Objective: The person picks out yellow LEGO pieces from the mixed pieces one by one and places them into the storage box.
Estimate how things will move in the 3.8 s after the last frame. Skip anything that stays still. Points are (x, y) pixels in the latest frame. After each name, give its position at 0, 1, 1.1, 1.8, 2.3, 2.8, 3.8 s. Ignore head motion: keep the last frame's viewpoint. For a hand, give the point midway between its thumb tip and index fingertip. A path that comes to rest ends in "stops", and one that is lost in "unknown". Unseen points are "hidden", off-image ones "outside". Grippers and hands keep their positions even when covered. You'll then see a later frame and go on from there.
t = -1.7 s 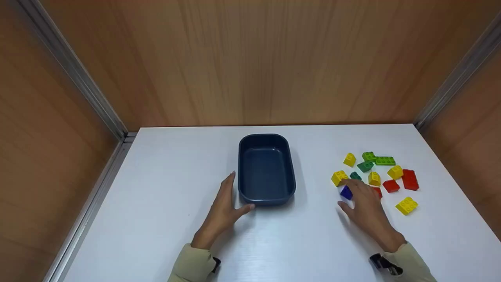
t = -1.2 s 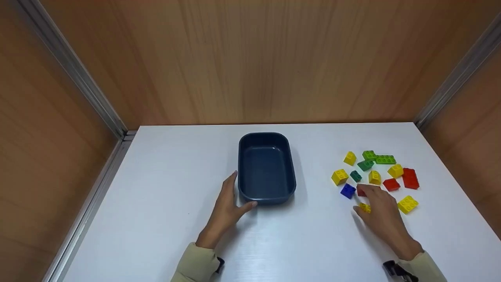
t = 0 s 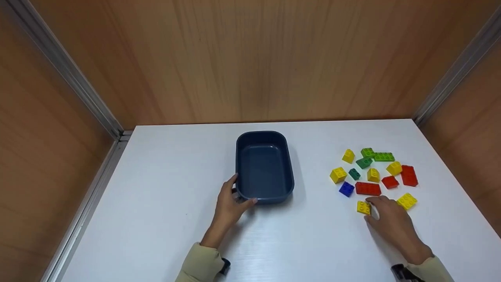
small yellow square LEGO brick: (363, 208) (361, 207) (360, 206) (348, 198) (336, 192) (324, 185) (297, 178)
right hand: (363, 212) (359, 210) (358, 209) (345, 202) (334, 194) (323, 187) (293, 180)

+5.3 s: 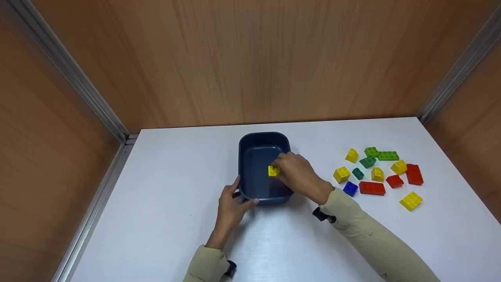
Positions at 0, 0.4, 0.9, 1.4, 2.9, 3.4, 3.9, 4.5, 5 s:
small yellow square LEGO brick: (273, 171) (267, 169) (262, 169) (259, 173) (255, 180) stops
right hand: (270, 172) (264, 170) (259, 170) (257, 173) (253, 179) (252, 180) (256, 177) (262, 175) (279, 169)

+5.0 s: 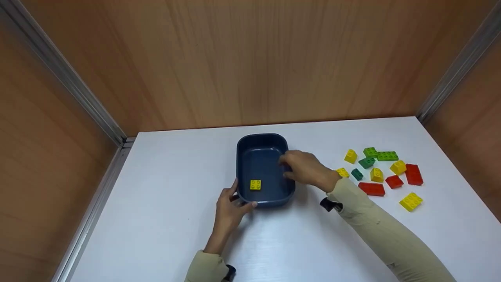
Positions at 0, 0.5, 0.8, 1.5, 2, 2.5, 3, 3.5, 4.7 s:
right hand: (277, 171) (288, 170) (293, 173) (305, 182) (320, 181) (332, 178) (336, 177) (335, 177) (331, 173)

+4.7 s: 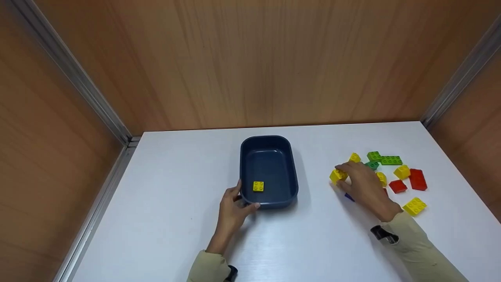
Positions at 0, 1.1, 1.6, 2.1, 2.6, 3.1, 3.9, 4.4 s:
tall yellow square LEGO brick: (338, 175) (308, 163) (296, 164) (283, 164) (276, 160) (269, 159) (261, 161) (257, 165)
right hand: (334, 176) (301, 163) (288, 164) (276, 164) (269, 161) (263, 158) (256, 160) (252, 164)

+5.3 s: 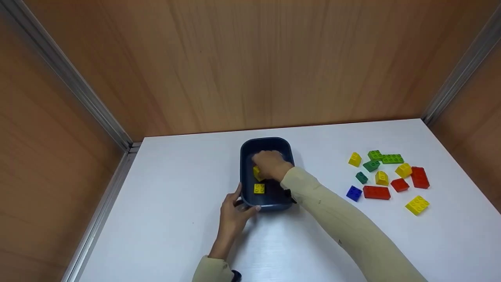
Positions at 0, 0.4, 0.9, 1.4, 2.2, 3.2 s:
right hand: (253, 171) (254, 173) (258, 169) (273, 166) (308, 164) (347, 163)

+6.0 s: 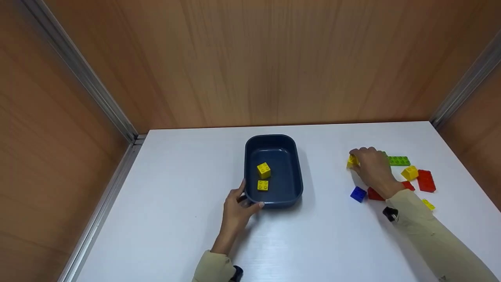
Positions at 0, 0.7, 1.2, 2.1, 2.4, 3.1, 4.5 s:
narrow yellow LEGO brick: (352, 161) (338, 159) (330, 158) (310, 155) (303, 155) (288, 156) (272, 155)
right hand: (349, 161) (333, 160) (325, 158) (305, 155) (298, 155) (282, 155) (268, 153)

